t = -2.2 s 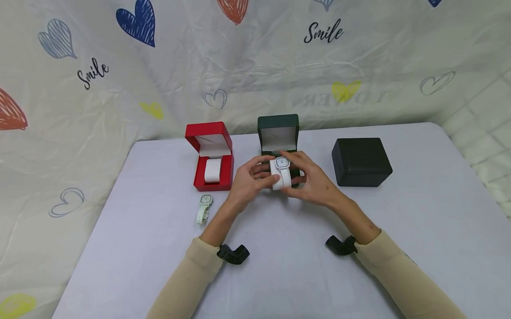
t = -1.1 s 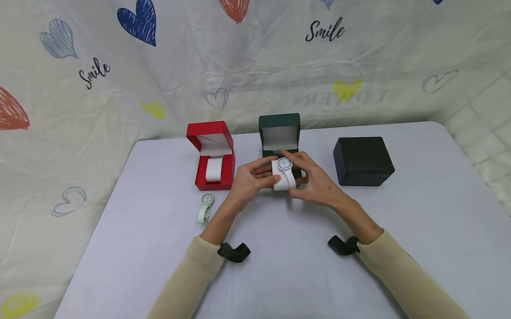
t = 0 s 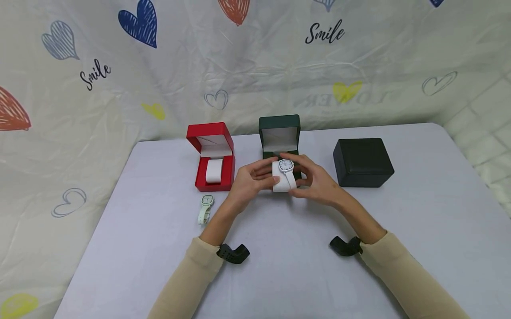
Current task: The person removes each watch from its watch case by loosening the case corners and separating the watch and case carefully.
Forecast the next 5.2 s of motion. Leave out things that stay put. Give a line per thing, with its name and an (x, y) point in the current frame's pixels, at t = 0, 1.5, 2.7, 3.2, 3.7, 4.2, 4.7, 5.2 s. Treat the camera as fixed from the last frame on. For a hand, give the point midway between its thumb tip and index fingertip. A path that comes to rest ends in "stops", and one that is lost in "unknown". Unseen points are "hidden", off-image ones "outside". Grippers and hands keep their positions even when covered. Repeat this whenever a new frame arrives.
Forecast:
white wristwatch: (287, 168) (288, 168) (293, 164) (295, 163) stops
white watch cushion: (282, 176) (282, 176) (282, 171) (282, 170) (281, 168) (281, 166) (283, 162) (284, 162)
left hand: (285, 169) (284, 167) (283, 163) (284, 162) (284, 161) (283, 159) stops
right hand: (292, 173) (291, 165) (297, 158) (299, 155) (298, 155) (298, 154) (301, 151) (301, 151)

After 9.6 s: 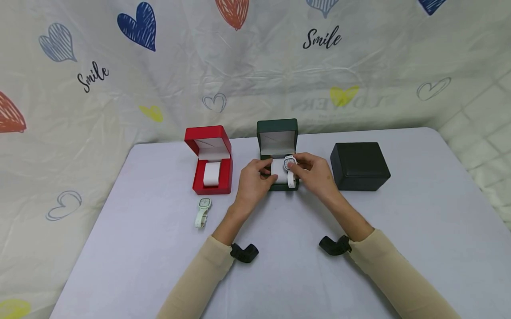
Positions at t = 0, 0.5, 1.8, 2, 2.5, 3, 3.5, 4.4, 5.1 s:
white wristwatch: (291, 167) (290, 168) (293, 166) (293, 166) (288, 172) (285, 180) (283, 183) (279, 195) (275, 199)
left hand: (282, 168) (281, 169) (281, 168) (281, 168) (286, 174) (288, 187) (286, 190) (283, 202) (279, 204)
right hand: (297, 161) (296, 161) (298, 160) (298, 160) (294, 166) (293, 174) (292, 179) (288, 191) (285, 197)

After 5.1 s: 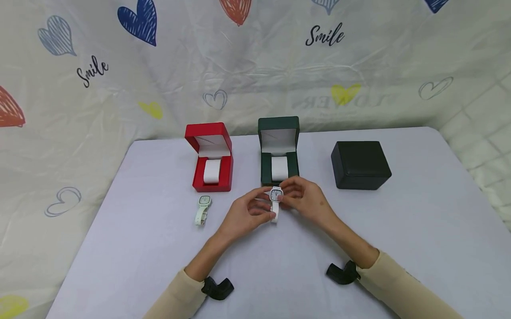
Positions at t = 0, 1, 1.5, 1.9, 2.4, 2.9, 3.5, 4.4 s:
white wristwatch: (276, 198) (268, 201) stops
left hand: (280, 203) (272, 205) (270, 204) (271, 205) (271, 205) (270, 203) (270, 203) (287, 184)
right hand: (286, 195) (279, 199) (277, 198) (279, 200) (279, 200) (279, 200) (279, 201) (315, 175)

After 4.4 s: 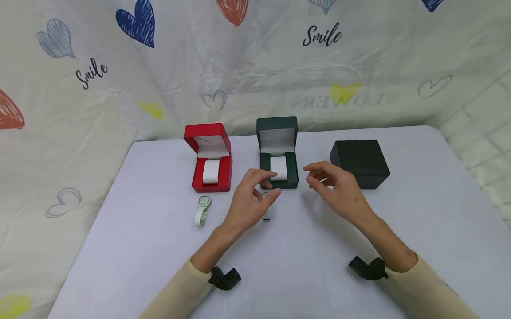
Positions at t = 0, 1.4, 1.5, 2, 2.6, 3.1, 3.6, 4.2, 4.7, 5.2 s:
left hand: (285, 184) (321, 181) (321, 180) (326, 180) (333, 175) (337, 174) (341, 174) (349, 173) (349, 167) (351, 163)
right hand: (313, 175) (371, 157) (373, 156) (379, 162) (374, 164) (377, 163) stops

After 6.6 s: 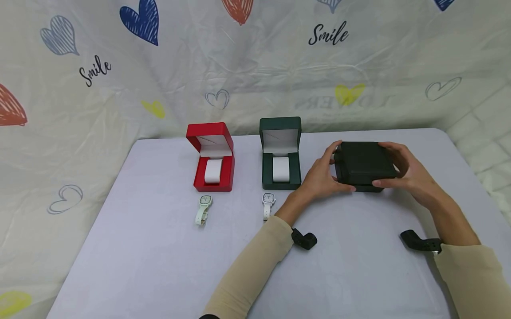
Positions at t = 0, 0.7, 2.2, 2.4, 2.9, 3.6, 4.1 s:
right hand: (384, 163) (390, 157) (391, 142) (391, 140) (387, 139) (390, 135) (391, 129)

